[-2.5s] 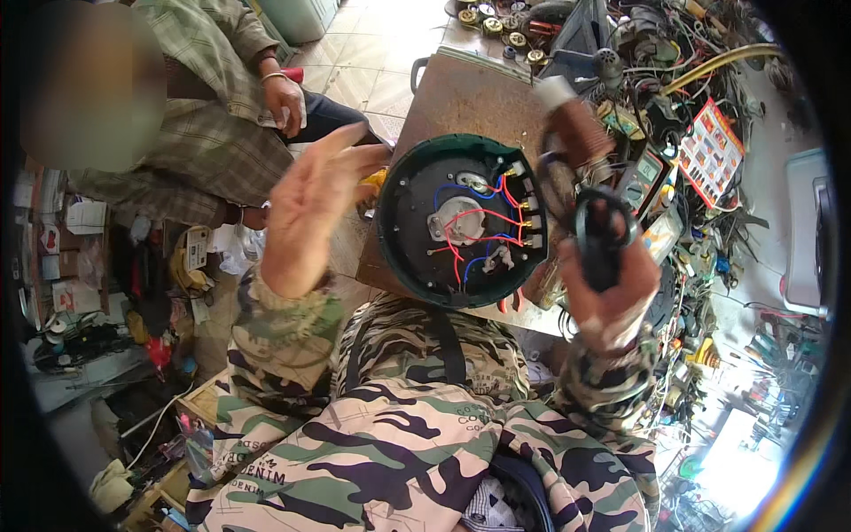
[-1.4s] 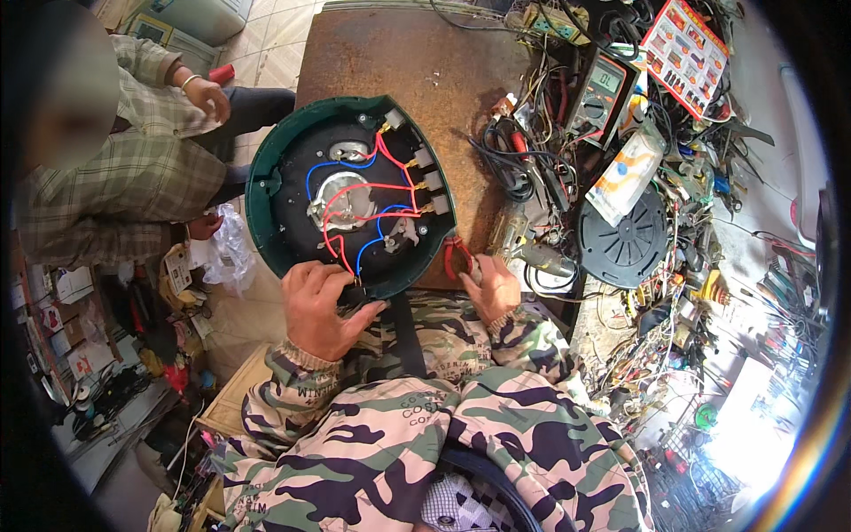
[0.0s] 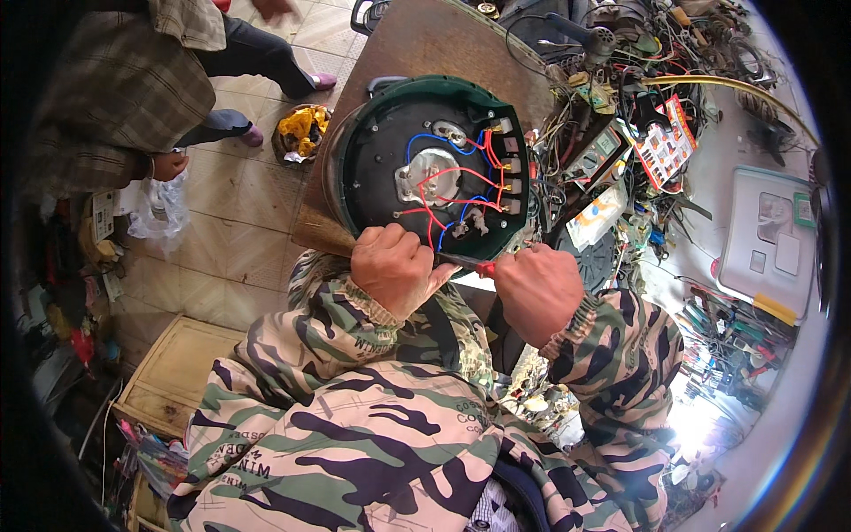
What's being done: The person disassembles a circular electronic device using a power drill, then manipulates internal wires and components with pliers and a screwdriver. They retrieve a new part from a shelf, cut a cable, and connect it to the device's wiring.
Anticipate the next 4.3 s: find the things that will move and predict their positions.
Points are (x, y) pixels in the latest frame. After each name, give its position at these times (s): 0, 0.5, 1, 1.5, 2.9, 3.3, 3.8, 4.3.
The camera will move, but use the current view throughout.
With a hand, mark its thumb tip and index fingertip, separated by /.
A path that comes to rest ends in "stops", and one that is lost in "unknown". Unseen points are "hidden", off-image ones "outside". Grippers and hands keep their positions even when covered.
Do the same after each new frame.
red-handled pliers: (479, 266) (463, 257) (471, 253) (479, 271) (514, 278) (492, 258) (479, 254) (477, 228)
left hand: (445, 271)/(420, 263) (437, 264)/(415, 259) (443, 262)/(422, 261) (442, 274)/(417, 264) (433, 292)/(428, 251) (419, 285)/(411, 259) (554, 222)/(545, 159) (297, 269)/(276, 252)
right hand: (516, 287)/(517, 288) (486, 279)/(487, 281) (491, 278)/(494, 277) (512, 290)/(517, 288) (529, 295)/(533, 291) (491, 273)/(490, 264) (479, 261)/(478, 251) (473, 234)/(464, 237)

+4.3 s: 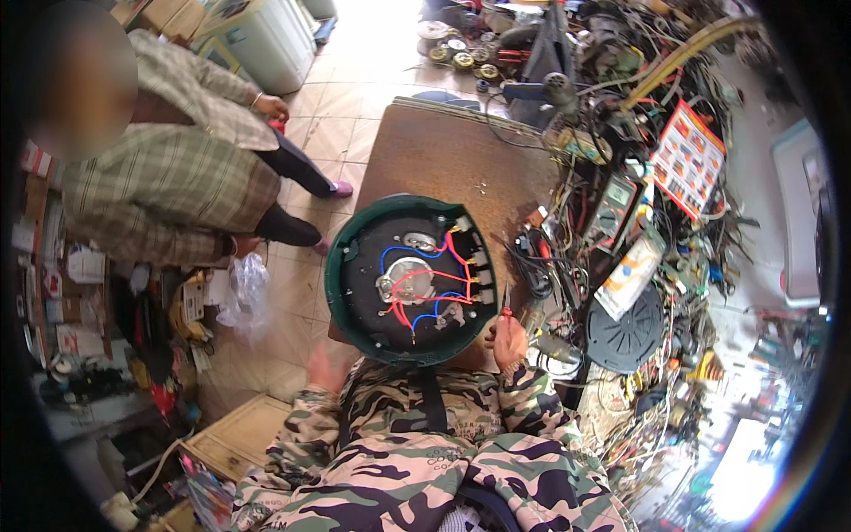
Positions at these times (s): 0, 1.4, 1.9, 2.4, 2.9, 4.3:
red-handled pliers: (507, 313) hidden hidden hidden hidden (448, 378)
left hand: (347, 360)/(331, 346) (366, 392)/(337, 391) (358, 393)/(340, 395) (361, 444)/(364, 438) (361, 468)/(364, 460) (387, 440)/(350, 434)
right hand: (499, 319)/(496, 323) (398, 347)/(377, 322) (384, 373)/(362, 359) (382, 369)/(362, 349) (376, 371)/(356, 352) (395, 422)/(393, 419)

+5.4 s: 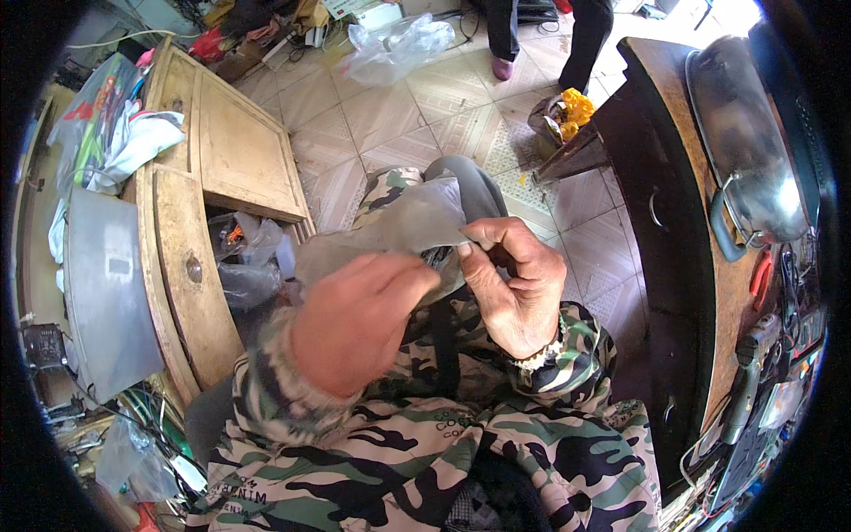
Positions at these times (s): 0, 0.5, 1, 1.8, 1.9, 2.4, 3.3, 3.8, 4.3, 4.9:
clear plastic bag of dark parts: (412, 239) (407, 226) (330, 264) (278, 217) (283, 292) (289, 322) hidden hidden hidden hidden
clear plastic bag of wired parts: (234, 237) (234, 237) (234, 237) (234, 237) (234, 237) (234, 237) (234, 237) (236, 232) (237, 240) (295, 207)
left hand: (401, 298)/(420, 277) (418, 246)/(437, 216) (319, 287)/(304, 254) (290, 223)/(299, 238) (283, 292)/(303, 298) (260, 317)/(277, 319) (258, 275)/(269, 278) (220, 241)/(242, 247) (224, 258)/(234, 253) (276, 240)/(284, 233)
right hand: (465, 254)/(468, 242) (461, 238)/(465, 231) (472, 267)/(475, 254) (366, 123)/(368, 122) (398, 142)/(400, 140) (398, 153)/(398, 150) (392, 157)/(395, 154) (389, 158)/(391, 156) (384, 160)/(386, 154) (388, 154)/(389, 147)

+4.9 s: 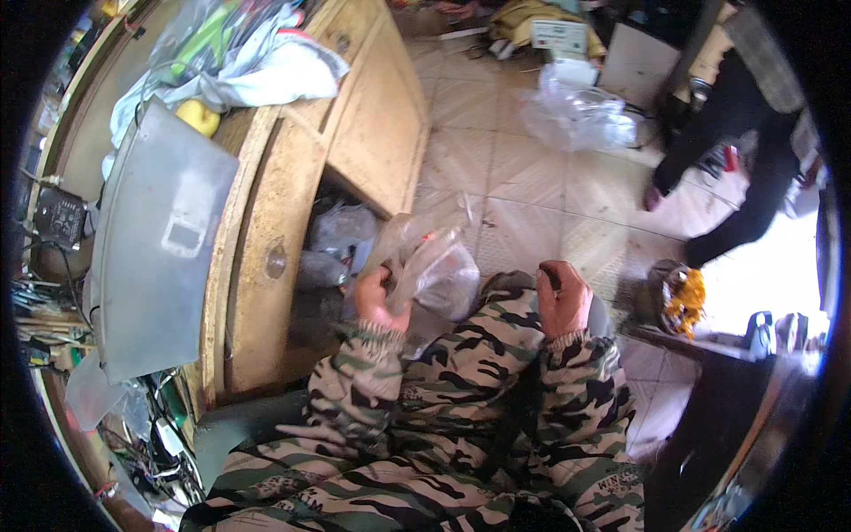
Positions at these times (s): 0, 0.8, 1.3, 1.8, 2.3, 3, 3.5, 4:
clear plastic bag of wired parts: (425, 270) (565, 496) (548, 497) (586, 500) (588, 484) stops
bundle of red and yellow wires: hidden hidden (526, 428) (513, 421) (503, 418) (498, 417) (497, 416) (515, 417)
small maroon power socket: hidden hidden hidden (570, 477) (514, 465) stops
left hand: (376, 269)/(387, 265) (525, 450)/(537, 435) (499, 465)/(529, 438) (543, 484)/(574, 465) (508, 471)/(532, 461) (508, 477)/(546, 464) (505, 474)/(547, 467) (517, 468)/(540, 466)
right hand: (545, 275)/(549, 266) (541, 465)/(551, 438) (535, 490)/(542, 480) (518, 518)/(531, 512) (554, 492)/(563, 472) (541, 481)/(550, 474) (540, 471)/(547, 468) (537, 472)/(550, 474)

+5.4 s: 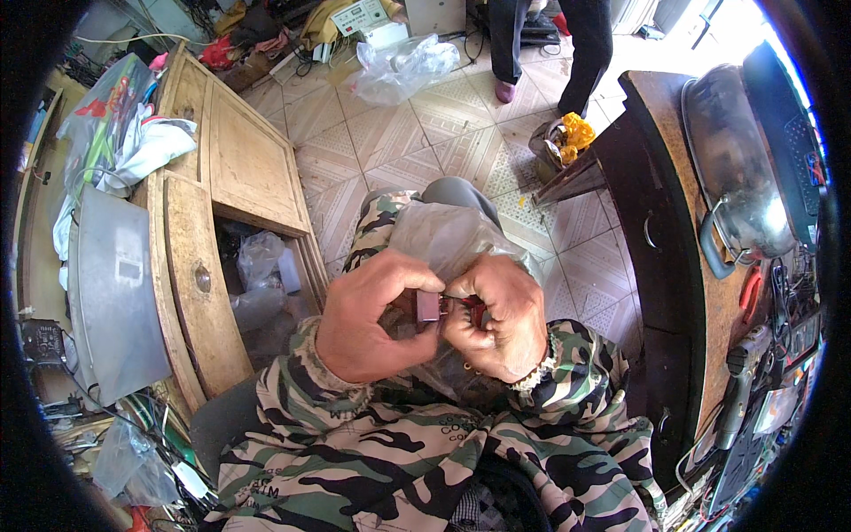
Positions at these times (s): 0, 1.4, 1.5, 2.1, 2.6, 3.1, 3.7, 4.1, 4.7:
clear plastic bag of wired parts: (452, 245) (452, 245) (452, 245) (452, 245) (452, 245) (433, 289) (427, 270) (394, 221) (282, 228)
bundle of red and yellow wires: (473, 314) (467, 318) (468, 316) hidden hidden (475, 337) (474, 339) (415, 216) (290, 218)
small maroon power socket: (428, 306) (425, 315) (427, 313) (428, 329) (436, 333) (361, 358) hidden hidden hidden
left hand: (430, 325)/(437, 285) (430, 344)/(436, 292) (432, 344)/(435, 293) (425, 336)/(442, 318) (446, 340)/(454, 315) (399, 352)/(395, 337) (447, 357)/(440, 301) (366, 228)/(386, 223) (263, 267)/(265, 256)
right hand: (464, 308)/(465, 297) (456, 313)/(456, 309) (457, 312)/(456, 306) (455, 332)/(451, 319) (463, 330)/(473, 324) (495, 338)/(494, 330) (507, 313)/(503, 295) (483, 317)/(502, 244) (317, 257)/(325, 227)

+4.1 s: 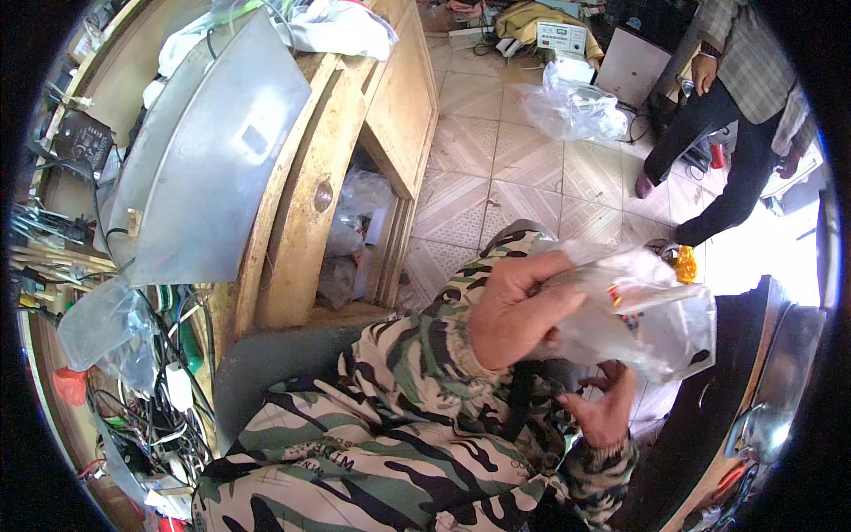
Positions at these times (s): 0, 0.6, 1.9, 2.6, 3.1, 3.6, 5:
clear plastic bag of wired parts: (628, 313) (412, 194) hidden hidden hidden hidden hidden
bundle of red and yellow wires: (622, 306) (418, 185) hidden hidden hidden hidden hidden
small maroon power socket: hidden hidden (582, 289) (735, 347) hidden hidden hidden
left hand: (577, 288)/(589, 292) (370, 216)/(378, 207) (562, 238)/(573, 255) (743, 351)/(728, 325) unknown
right hand: (567, 390)/(614, 338) (419, 234)/(440, 210) (562, 313)/(587, 293) (726, 359)/(743, 346) unknown

